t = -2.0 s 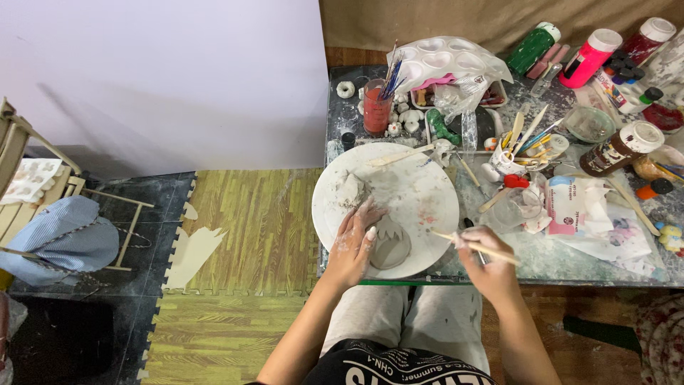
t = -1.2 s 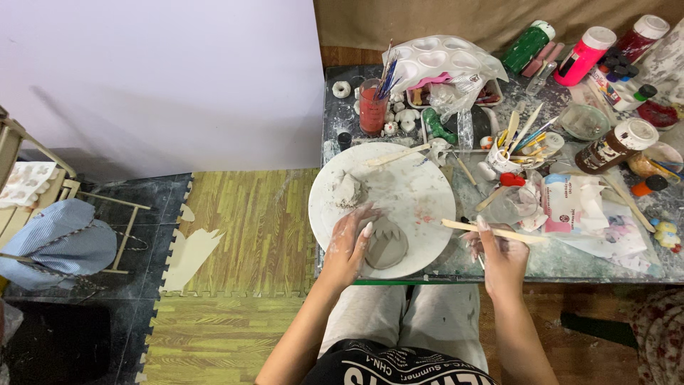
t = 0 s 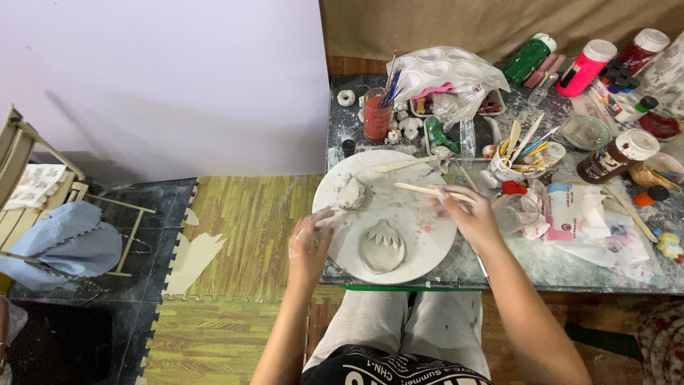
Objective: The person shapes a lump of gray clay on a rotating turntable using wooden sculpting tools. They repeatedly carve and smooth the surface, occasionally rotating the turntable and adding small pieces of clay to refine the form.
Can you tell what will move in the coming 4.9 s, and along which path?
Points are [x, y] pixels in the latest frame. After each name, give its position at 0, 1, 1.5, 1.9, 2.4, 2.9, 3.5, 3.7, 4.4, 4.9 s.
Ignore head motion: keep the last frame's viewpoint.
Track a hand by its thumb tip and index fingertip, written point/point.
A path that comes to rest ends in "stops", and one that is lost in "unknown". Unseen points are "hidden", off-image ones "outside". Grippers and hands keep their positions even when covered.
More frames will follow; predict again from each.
flat wooden sculpting tool: [433, 192] [417, 181] [417, 181] [417, 181] [432, 189] [472, 260] [449, 262] [451, 269] [487, 265] [488, 260]
strawberry-shaped gray clay dish: [382, 247] [382, 247] [382, 247] [395, 249] [380, 246] [384, 243] [397, 253] [396, 251] [393, 252] [391, 253]
left hand: [331, 229]/[330, 213] [353, 256]/[357, 235] [369, 261]/[365, 232] [399, 280]/[401, 237] [369, 263]/[371, 216] [352, 228]/[349, 203] [395, 269]/[403, 232] [395, 267]/[400, 231] [394, 282]/[404, 241] [391, 284]/[394, 233]
right hand: [442, 199]/[436, 188] [422, 271]/[427, 247] [445, 249]/[454, 232] [441, 200]/[438, 176] [442, 204]/[441, 193] [487, 263]/[482, 253] [452, 262]/[453, 257] [455, 270]/[456, 266] [497, 266]/[498, 262] [485, 263]/[489, 256]

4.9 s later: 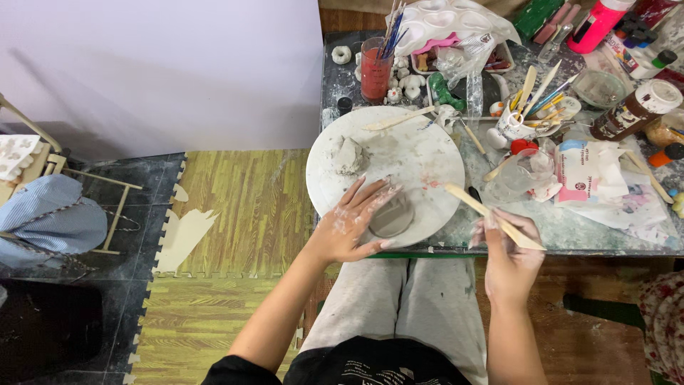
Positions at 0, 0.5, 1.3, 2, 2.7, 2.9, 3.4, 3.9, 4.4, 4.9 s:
flat wooden sculpting tool: [494, 217] [435, 236] [445, 238] [438, 233] [452, 228] [469, 222] [489, 234] [485, 225] [459, 234] [440, 229]
left hand: [390, 244]/[394, 190] [378, 224]/[370, 170] [367, 211]/[357, 168] [369, 208]/[359, 170] [376, 227]/[382, 185] [379, 234]/[388, 190] [376, 232]/[371, 186] [368, 233]/[353, 186] [365, 217]/[352, 167] [390, 227]/[385, 173]
right hand: [489, 223]/[494, 216] [430, 233]/[438, 233] [443, 226]/[451, 241] [432, 226]/[445, 230] [453, 222]/[459, 220] [461, 220]/[467, 215] [491, 222]/[488, 231] [480, 224]/[479, 213] [451, 232]/[452, 225] [434, 228]/[435, 220]

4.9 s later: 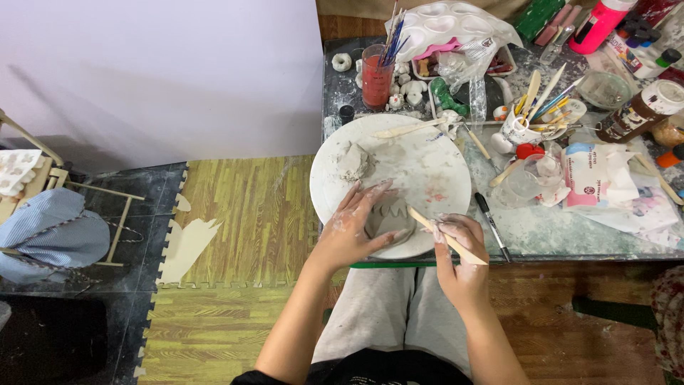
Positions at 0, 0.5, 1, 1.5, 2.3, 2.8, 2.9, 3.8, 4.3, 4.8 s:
flat wooden sculpting tool: [447, 238] [487, 240] [477, 237] [458, 241] [500, 253] [494, 243] [490, 234] [446, 220] [458, 226] [441, 221]
strawberry-shaped gray clay dish: [390, 219] [394, 223] [399, 224] [397, 226] [410, 221] [396, 223] stops
left hand: [395, 236]/[388, 182] [396, 234]/[406, 200] [402, 239]/[412, 190] [383, 207]/[382, 169] [386, 259]/[374, 215] [376, 245]/[361, 199] [371, 243]/[358, 197] [361, 230]/[354, 190] stops
right hand: [439, 237]/[441, 228] [479, 237]/[479, 227] [466, 233]/[462, 225] [448, 240]/[446, 232] [494, 247]/[494, 239] [483, 230]/[485, 238] [480, 221]/[480, 230] [439, 222]/[441, 215] [440, 221]/[445, 215] [433, 225]/[435, 216]

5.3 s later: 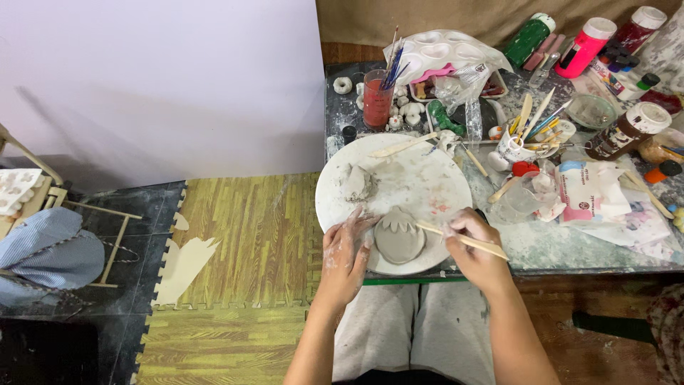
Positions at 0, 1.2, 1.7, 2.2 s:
flat wooden sculpting tool: [462, 240] [462, 229] [480, 247] [476, 225]
right hand: [444, 230]/[448, 228] [451, 222]/[451, 227] [471, 231]/[465, 241] [474, 225]/[470, 210]

